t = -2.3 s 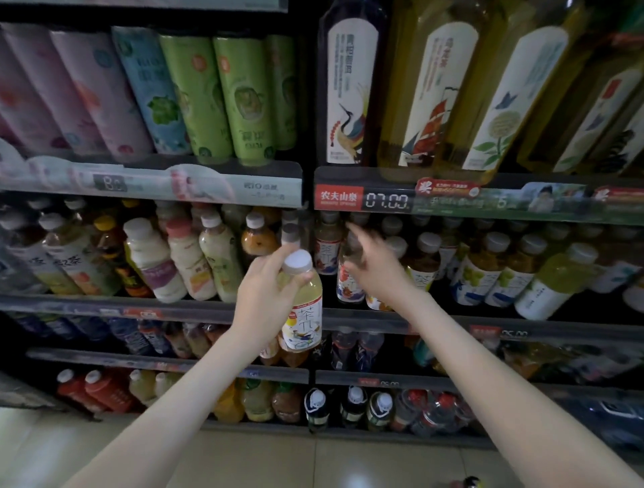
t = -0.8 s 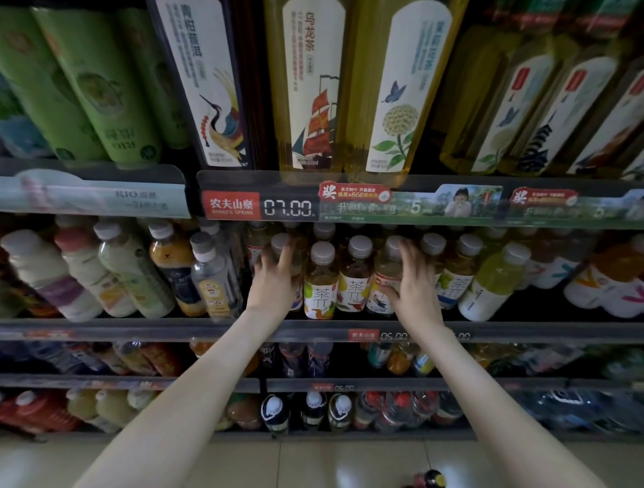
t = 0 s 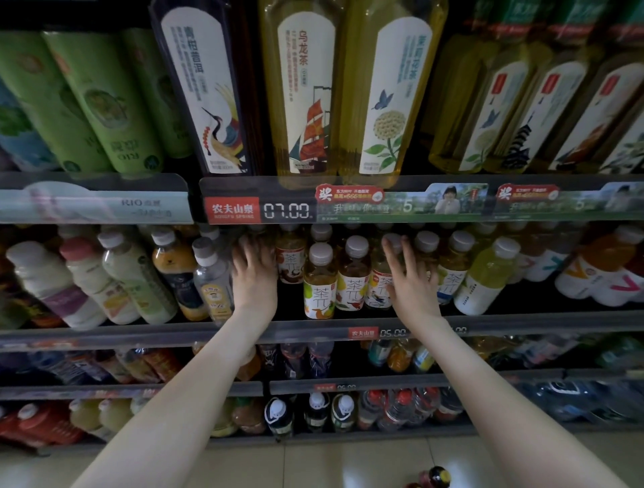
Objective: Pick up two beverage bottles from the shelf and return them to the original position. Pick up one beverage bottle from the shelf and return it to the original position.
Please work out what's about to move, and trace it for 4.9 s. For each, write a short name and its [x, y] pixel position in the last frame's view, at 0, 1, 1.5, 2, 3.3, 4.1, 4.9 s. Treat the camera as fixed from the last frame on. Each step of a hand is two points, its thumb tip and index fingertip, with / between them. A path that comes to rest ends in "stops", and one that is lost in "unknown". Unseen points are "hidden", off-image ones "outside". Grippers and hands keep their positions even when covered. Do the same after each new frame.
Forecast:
left hand: [260, 288]/[255, 254] [406, 313]/[406, 266] [404, 310]/[410, 265] [373, 302]/[399, 263] outside outside outside
right hand: [391, 290]/[388, 240] [463, 289]/[493, 268] [462, 287]/[487, 277] [460, 290]/[479, 276] outside outside outside

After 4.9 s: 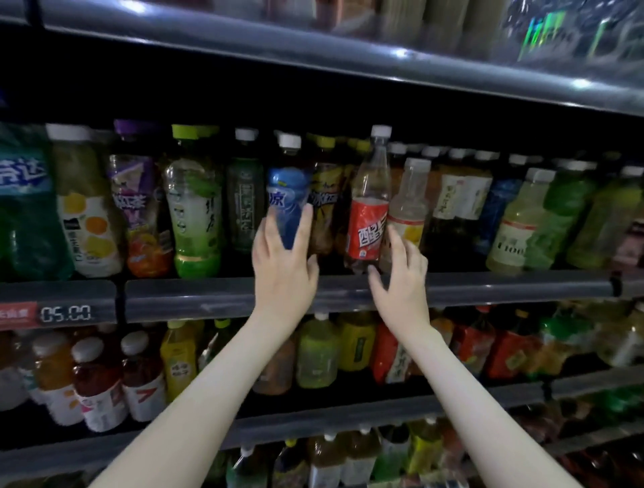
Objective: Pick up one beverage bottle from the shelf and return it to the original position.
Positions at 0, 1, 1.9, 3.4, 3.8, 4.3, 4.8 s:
clear soda bottle with red label: [368, 203] [452, 174] outside outside outside outside outside
left hand: [308, 258]/[303, 209] [417, 225]/[435, 182] outside outside outside outside outside
right hand: [370, 262]/[394, 222] [416, 203]/[510, 152] outside outside outside outside outside

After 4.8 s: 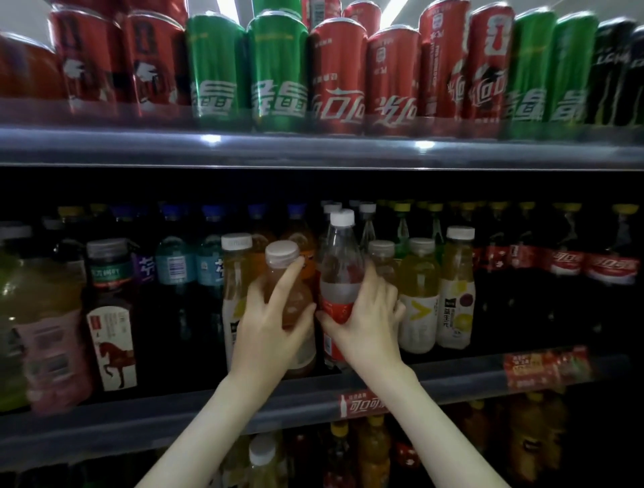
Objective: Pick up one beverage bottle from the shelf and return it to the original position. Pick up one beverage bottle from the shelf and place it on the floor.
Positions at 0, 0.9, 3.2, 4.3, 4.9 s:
left hand: [311, 304]/[295, 255] [300, 300]/[262, 246] unknown
right hand: [316, 308]/[365, 249] [326, 335]/[348, 263] unknown

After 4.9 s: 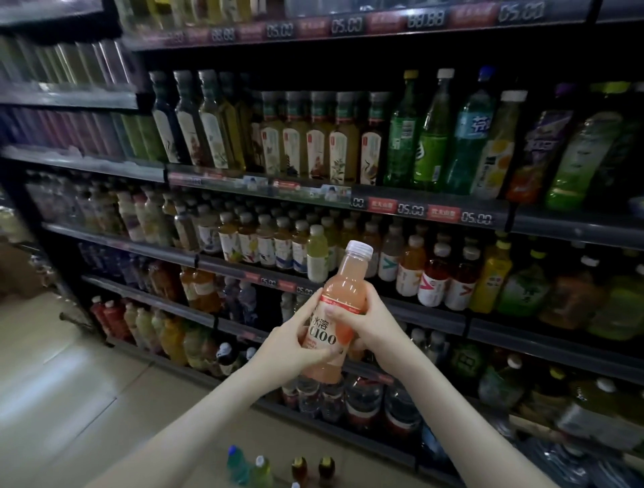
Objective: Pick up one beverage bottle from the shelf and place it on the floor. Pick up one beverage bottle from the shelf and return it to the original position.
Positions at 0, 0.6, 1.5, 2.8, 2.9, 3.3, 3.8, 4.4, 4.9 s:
peach-colored C100 drink bottle: [337, 313] [324, 249] [260, 322] hidden hidden hidden hidden hidden hidden
left hand: [343, 346]/[328, 282] [296, 273]/[301, 259] [263, 318]/[260, 309] [283, 422]/[287, 406] [298, 386]/[303, 372] [415, 282]/[420, 275] [518, 191]/[527, 156] [527, 157]/[535, 108] [511, 147]/[524, 95]
right hand: [326, 310]/[342, 280] [314, 249]/[335, 224] [246, 345]/[261, 315] [289, 417]/[295, 400] [305, 382]/[312, 370] [434, 284]/[435, 278] [570, 188]/[615, 160] [564, 173]/[633, 130] [542, 143]/[582, 87]

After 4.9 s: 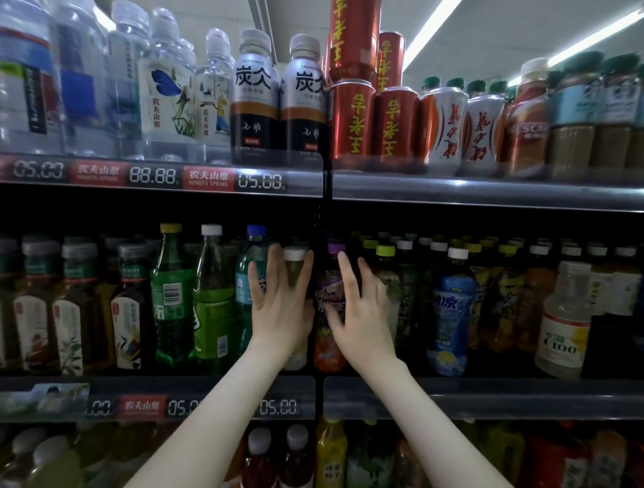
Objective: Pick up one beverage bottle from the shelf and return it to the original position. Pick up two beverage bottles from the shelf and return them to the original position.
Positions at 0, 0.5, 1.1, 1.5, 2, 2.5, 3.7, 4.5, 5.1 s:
yellow juice bottle with orange-dotted label: [295, 307] [293, 315] [329, 340] [393, 465] outside outside outside outside outside
left hand: [303, 305]/[302, 252] [296, 289]/[295, 262] [333, 378]/[310, 307] outside/[374, 423] outside outside outside outside outside
right hand: [328, 304]/[344, 252] [312, 312]/[316, 265] [310, 374]/[319, 337] outside/[422, 398] outside outside outside outside outside

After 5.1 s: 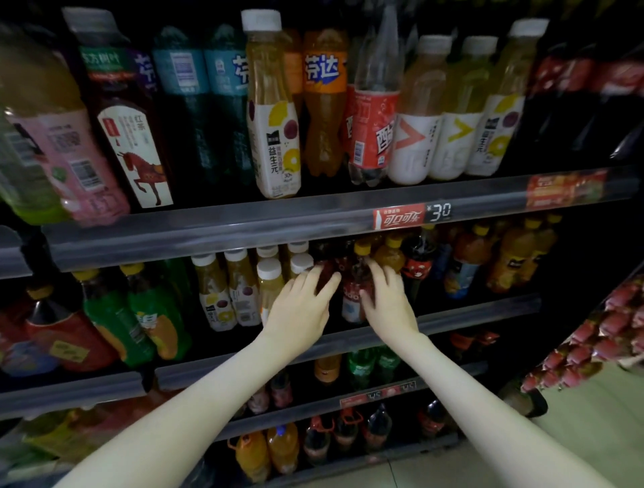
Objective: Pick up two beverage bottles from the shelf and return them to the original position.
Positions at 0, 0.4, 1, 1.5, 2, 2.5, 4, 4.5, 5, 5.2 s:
cola bottle with yellow cap: [420, 262] [420, 262] [421, 269] [488, 239] [604, 94] [535, 93] [500, 87] [500, 87] hidden hidden
yellow juice bottle with passion fruit label: [505, 101] [505, 101] [505, 101] [505, 101] [505, 101] [506, 103] [496, 226] [367, 274] [255, 316] [233, 307]
left hand: [317, 309]/[327, 276] [355, 304]/[370, 262] [388, 318]/[396, 275] [522, 257]/[511, 218] [604, 125]/[576, 88] [507, 136]/[518, 75] [514, 265]/[477, 239] unknown
right hand: [362, 288]/[368, 256] [408, 285]/[416, 246] [413, 282]/[415, 255] [540, 257]/[577, 229] outside [589, 78]/[626, 10] [500, 278]/[508, 227] unknown

